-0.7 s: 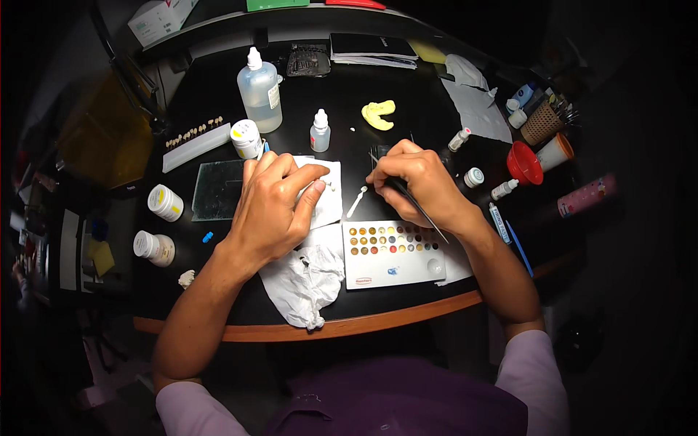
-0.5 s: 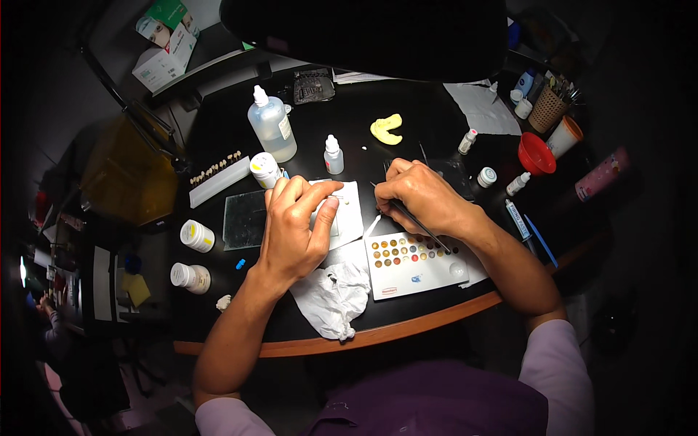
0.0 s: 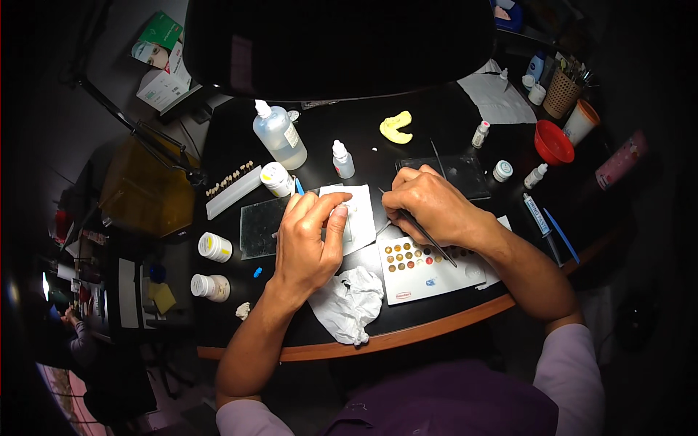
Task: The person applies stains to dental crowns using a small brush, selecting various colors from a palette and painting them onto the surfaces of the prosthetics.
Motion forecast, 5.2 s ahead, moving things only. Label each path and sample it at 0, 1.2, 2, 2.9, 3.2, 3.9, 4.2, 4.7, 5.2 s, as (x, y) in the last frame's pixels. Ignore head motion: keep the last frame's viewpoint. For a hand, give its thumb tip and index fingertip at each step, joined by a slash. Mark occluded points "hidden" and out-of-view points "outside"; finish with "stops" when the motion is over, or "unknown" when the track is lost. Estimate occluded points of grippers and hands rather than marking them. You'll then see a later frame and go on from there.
thin black paintbrush: (420, 229) (441, 215) (431, 238) (434, 237) (435, 237) (428, 233) (456, 226) (450, 244) (454, 271)
tooth shade guide tab: (384, 228) (369, 215) (368, 237) (369, 232) (369, 232) (391, 225) stops
dental crown on metal holder: (345, 207) (336, 231) (341, 216) hidden hidden (356, 229) (357, 229) (363, 235) (373, 249)
left hand: (340, 204)/(345, 194) (353, 225)/(354, 232) (331, 218)/(338, 201) unknown
right hand: (404, 219)/(401, 214) (388, 218)/(398, 204) (384, 236)/(387, 233) (379, 234)/(386, 228) (379, 233)/(388, 230) (402, 218)/(407, 216) (417, 197)/(409, 178) (406, 235)/(404, 224) (406, 259)/(421, 259)

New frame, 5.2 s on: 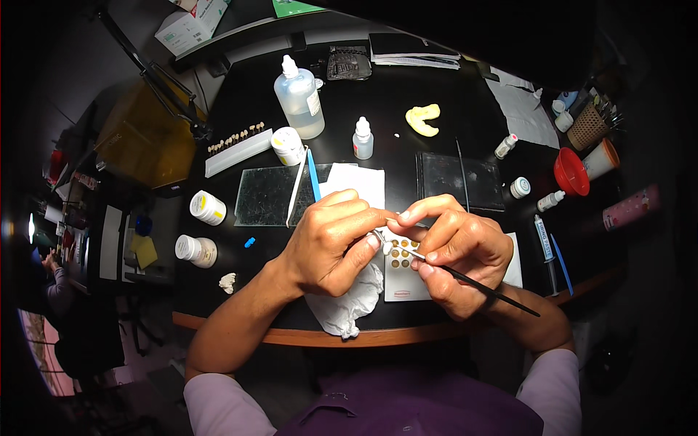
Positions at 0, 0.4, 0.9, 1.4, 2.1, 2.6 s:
thin black paintbrush: (467, 280) (471, 290) (469, 299) (467, 298) (467, 298) (389, 280)
dental crown on metal holder: (382, 240) (385, 251) (388, 255) (388, 254) (388, 253) (386, 249)
left hand: (372, 241)/(390, 219) (371, 251)/(385, 227) (369, 256)/(378, 236) (370, 255)/(385, 233) (370, 253)/(384, 232) (373, 251)/(380, 229)
right hand: (418, 257)/(436, 261) (425, 273)/(443, 273) (424, 277)/(441, 275) (420, 278)/(437, 278) (423, 281)/(434, 281) (398, 289)/(398, 285)

